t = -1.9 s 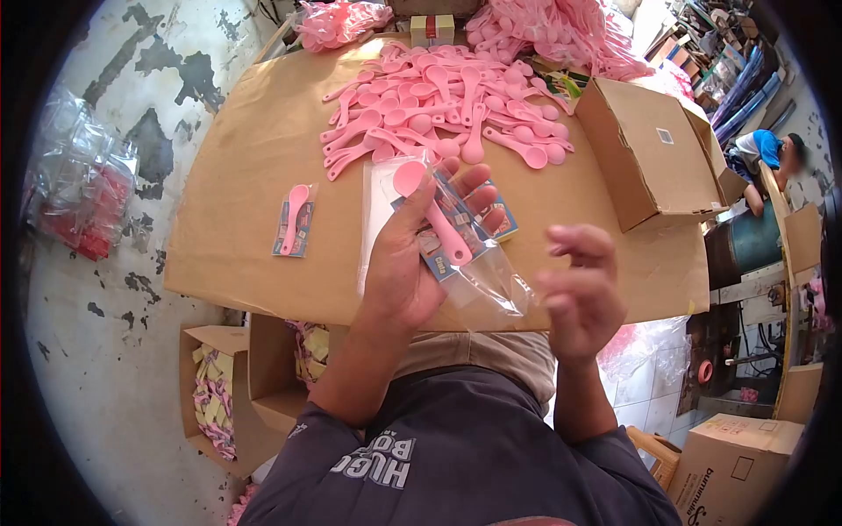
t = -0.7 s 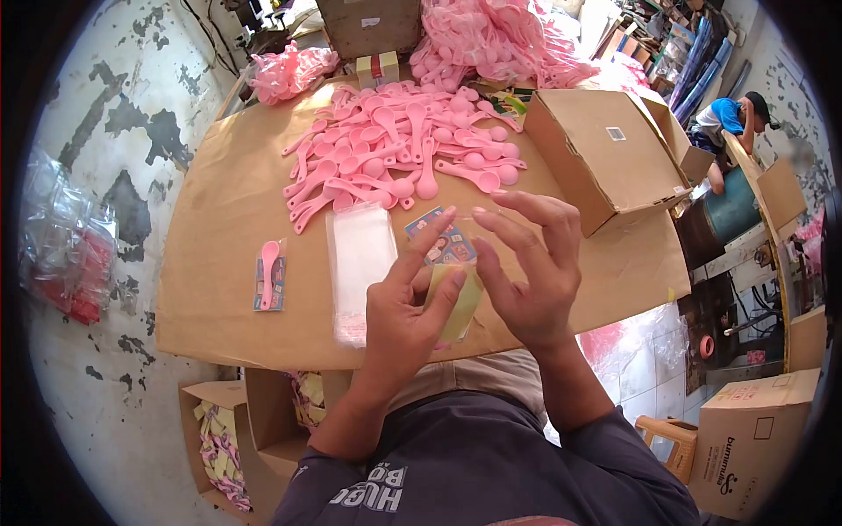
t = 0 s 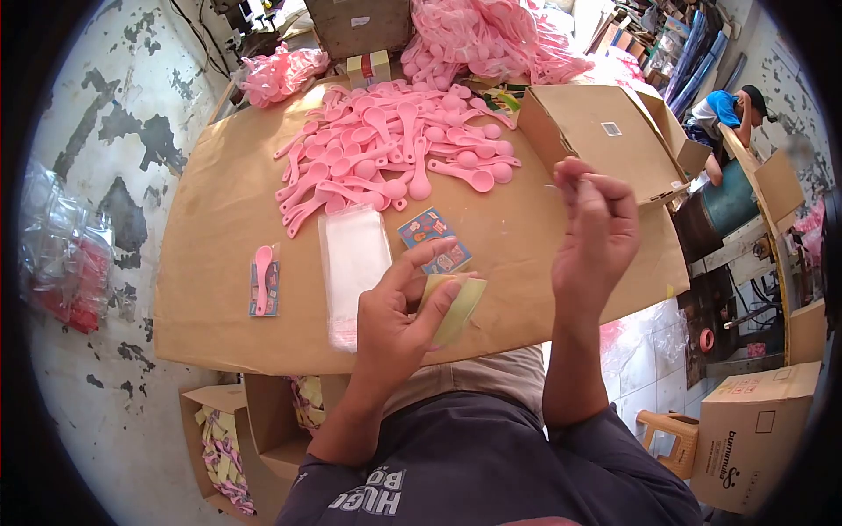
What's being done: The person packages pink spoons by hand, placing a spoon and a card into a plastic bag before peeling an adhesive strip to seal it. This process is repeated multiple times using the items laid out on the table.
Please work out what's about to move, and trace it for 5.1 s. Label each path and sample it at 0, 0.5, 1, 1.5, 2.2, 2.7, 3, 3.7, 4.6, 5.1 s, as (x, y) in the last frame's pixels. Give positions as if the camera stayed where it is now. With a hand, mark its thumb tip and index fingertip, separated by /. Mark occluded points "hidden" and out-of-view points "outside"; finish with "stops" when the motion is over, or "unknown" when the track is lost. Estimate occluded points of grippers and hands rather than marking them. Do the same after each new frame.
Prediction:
bagged pink spoon with card: (454, 305) (445, 290) (457, 301) (457, 312) (267, 275) stops
clear plastic bag: hidden hidden hidden hidden (359, 275) (324, 250) (299, 250) (285, 283) (332, 277) (347, 258)
blue illustrated card: hidden hidden hidden hidden (427, 244) (439, 222) (459, 207) (345, 292) (391, 279) (426, 283)
left hand: (456, 283)/(448, 244) (433, 266)/(436, 252) (425, 273)/(433, 259) (434, 291)/(423, 270) (241, 298)/(240, 272) (329, 268)/(321, 277) (308, 266)/(303, 258) (266, 274)/(277, 274) (323, 265)/(326, 251) (345, 244)/(351, 232)
right hand: (575, 182)/(582, 173) (474, 267)/(466, 252) (494, 264)/(484, 259) (481, 290)/(492, 282) (456, 245)/(474, 234) (454, 235)/(472, 243) (478, 213)/(480, 224) (367, 284)/(381, 285) (416, 286)/(412, 283) (451, 291)/(449, 287)

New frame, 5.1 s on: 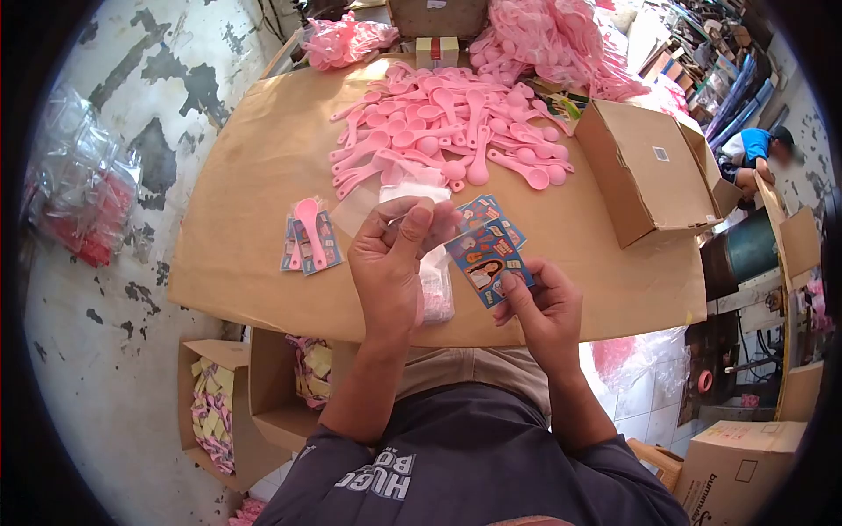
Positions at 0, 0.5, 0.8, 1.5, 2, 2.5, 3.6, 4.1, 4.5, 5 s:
clear plastic bag: (424, 221) (435, 211) (445, 216) (459, 218) (486, 228) (485, 251) (411, 248) (404, 273) (401, 271) (358, 227)
blue illustrated card: (488, 262) (492, 245) (492, 243) (487, 243) (486, 228) (475, 248) (382, 235) (377, 256) (375, 257) (341, 228)
pink plastic spoon: (521, 168) (521, 168) (521, 168) (521, 168) (521, 168) (521, 168) (521, 168) (525, 184) (528, 200) (533, 225)
left hand: (420, 208)/(425, 198) (426, 204)/(432, 188) (439, 203)/(442, 189) (456, 210)/(459, 196) (493, 228)/(485, 196) (481, 226)/(468, 165) (365, 195)/(378, 178) (353, 219)/(368, 199) (356, 220)/(368, 198) (307, 205)/(321, 183)
right hand: (509, 274)/(505, 270) (508, 260)/(502, 258) (507, 259)/(499, 258) (512, 252)/(508, 253) (510, 247)/(503, 238) (492, 263)/(515, 271) (505, 282)/(506, 270) (508, 163)/(502, 148) (512, 171)/(506, 159) (575, 233)/(579, 226)

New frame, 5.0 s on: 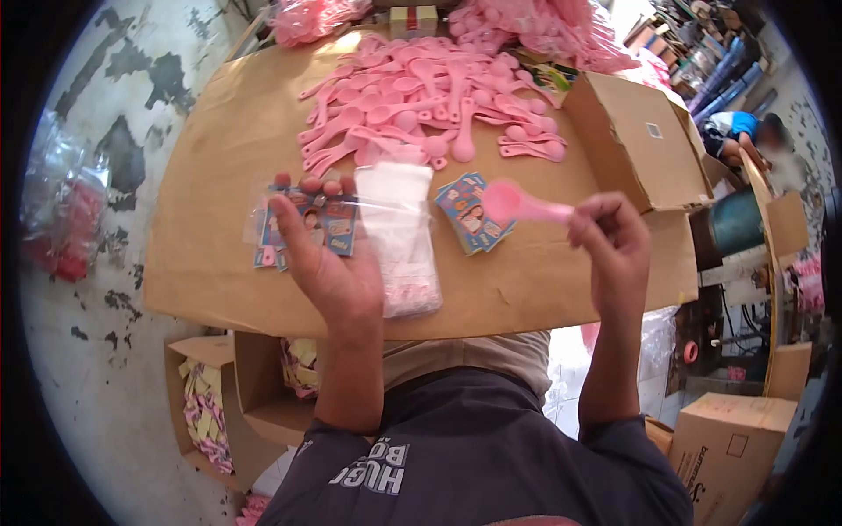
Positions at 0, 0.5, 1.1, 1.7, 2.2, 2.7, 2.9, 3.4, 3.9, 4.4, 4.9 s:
clear plastic bag: (331, 224) (447, 241) (440, 243) (498, 280) (487, 253) (507, 272) (512, 274) (491, 262) (491, 257) (511, 295) (496, 298)
blue illustrated card: (313, 222) (412, 229) (416, 224) (474, 263) (486, 261) (500, 282) (505, 284) (490, 267) (491, 261) (510, 300) (496, 302)
pink plastic spoon: (526, 206) (440, 238) (410, 215) (472, 249) hidden hidden hidden hidden (488, 229) (490, 255) (491, 285)
left hand: (273, 200)/(287, 172) (365, 192)/(393, 159) (403, 183)/(430, 158) (418, 198)/(472, 182) (477, 224)/(473, 186) (499, 255)/(494, 192) (507, 260)/(507, 194) (482, 232)/(483, 209) (468, 231)/(472, 208) (461, 266)/(473, 264) (478, 298)/(482, 263)
right hand: (574, 217)/(578, 209) (496, 269)/(503, 247) (505, 319)/(518, 297) (484, 269)/(474, 237) (485, 246)/(515, 175) (525, 205)/(533, 181) (524, 206)/(533, 189) (646, 201)/(645, 201) (516, 231)/(505, 219) (538, 242)/(530, 245) (513, 279)/(539, 233)

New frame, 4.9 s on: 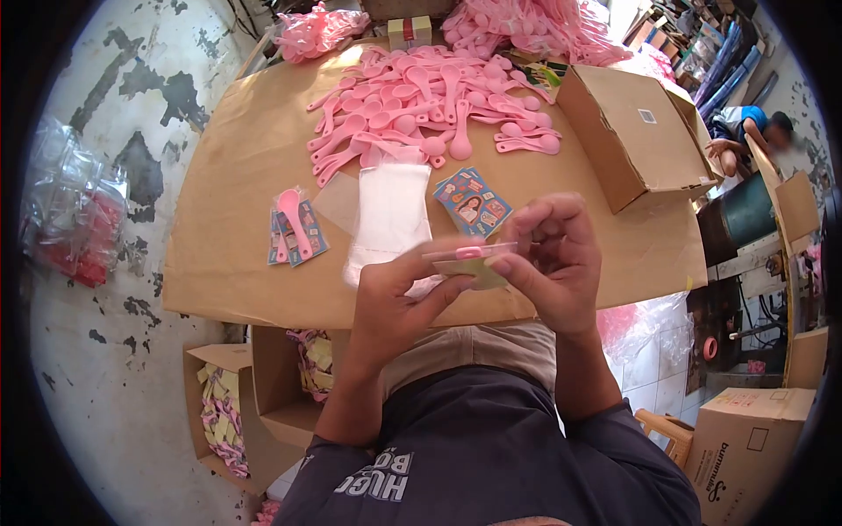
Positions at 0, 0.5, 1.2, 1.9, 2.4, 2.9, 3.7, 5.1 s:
clear plastic bag: (474, 264) (248, 231) stops
blue illustrated card: (474, 268) (248, 236) stops
pink plastic spoon: (468, 252) (246, 228) stops
clear plastic bag: (337, 204) (337, 204) (337, 204) (345, 197) (329, 201) (395, 203) (419, 196) (473, 191)
blue illustrated card: (472, 201) (472, 201) (472, 205) (503, 178) (544, 176) (497, 246) (494, 233) (465, 175)
left hand: (468, 276)/(470, 243) (250, 259)/(254, 219) (283, 237)/(281, 223) (351, 202)/(338, 204) (331, 199)/(331, 185) (392, 204)/(391, 175) (421, 178)/(422, 165) (479, 193)/(478, 165)
right hand: (496, 252)/(519, 208) (520, 199)/(526, 190) (493, 196)/(514, 203) (523, 180)/(528, 190) (557, 183)/(552, 191) (519, 238)/(513, 228) (511, 233)/(510, 233) (493, 195)/(488, 188)

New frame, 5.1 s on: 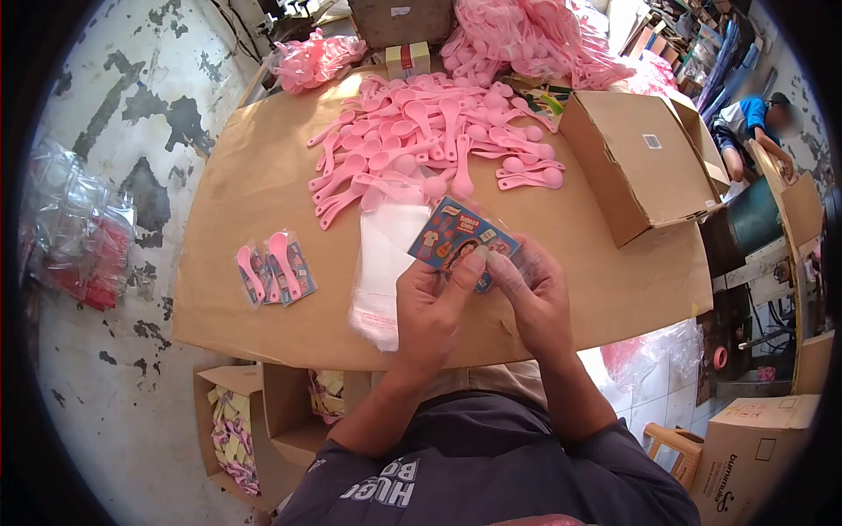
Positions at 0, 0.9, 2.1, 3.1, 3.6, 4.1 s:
clear plastic bag: (471, 245) (380, 272) (351, 255) (435, 272) (479, 300) (475, 281)
blue illustrated card: (460, 241) (355, 263) (328, 252) (426, 264) (466, 284) (473, 292)
pink plastic spoon: (531, 179) (531, 179) (493, 218) (418, 246) (466, 272) (461, 330)
left hand: (476, 253)/(476, 221) (320, 234)/(328, 203) (291, 234)/(302, 204) (408, 225)/(432, 199) (435, 228)/(481, 212) (481, 270)/(481, 231)
right hand: (491, 252)/(486, 243) (508, 257)/(516, 241) (536, 224)/(530, 214) (483, 308)/(488, 280) (496, 283)/(474, 270) (510, 263)/(539, 208)

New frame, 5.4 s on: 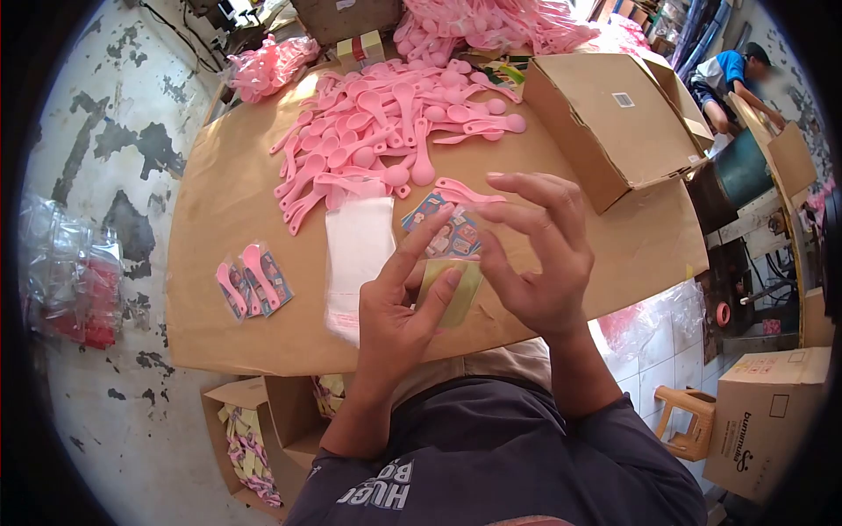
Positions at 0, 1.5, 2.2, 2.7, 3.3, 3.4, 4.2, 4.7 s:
clear plastic bag: (449, 279) (460, 280) (439, 289) (261, 247) stops
blue illustrated card: (449, 292) (456, 285) (439, 291) (262, 252) stops
pink plastic spoon: hidden hidden (432, 280) (263, 241) stops
clear plastic bag: hidden hidden (345, 264) (345, 264) (301, 233) (286, 234) (295, 272) (319, 282)
blue illustrated card: (447, 227) (447, 227) (447, 227) (447, 227) (454, 205) (464, 194) (400, 254) (403, 266)
left hand: (456, 272)/(433, 211) (420, 263)/(426, 244) (422, 302)/(418, 262) (239, 288)/(234, 260) (324, 260)/(322, 265) (314, 259)/(316, 257) (330, 246)/(333, 220) (364, 245)/(363, 221)
right hand: (496, 224)/(494, 201) (493, 238)/(481, 233) (454, 279)/(472, 237) (463, 224)/(482, 206) (471, 208)/(483, 210) (483, 199)/(489, 201) (423, 265)/(420, 259) (434, 267)/(428, 255)

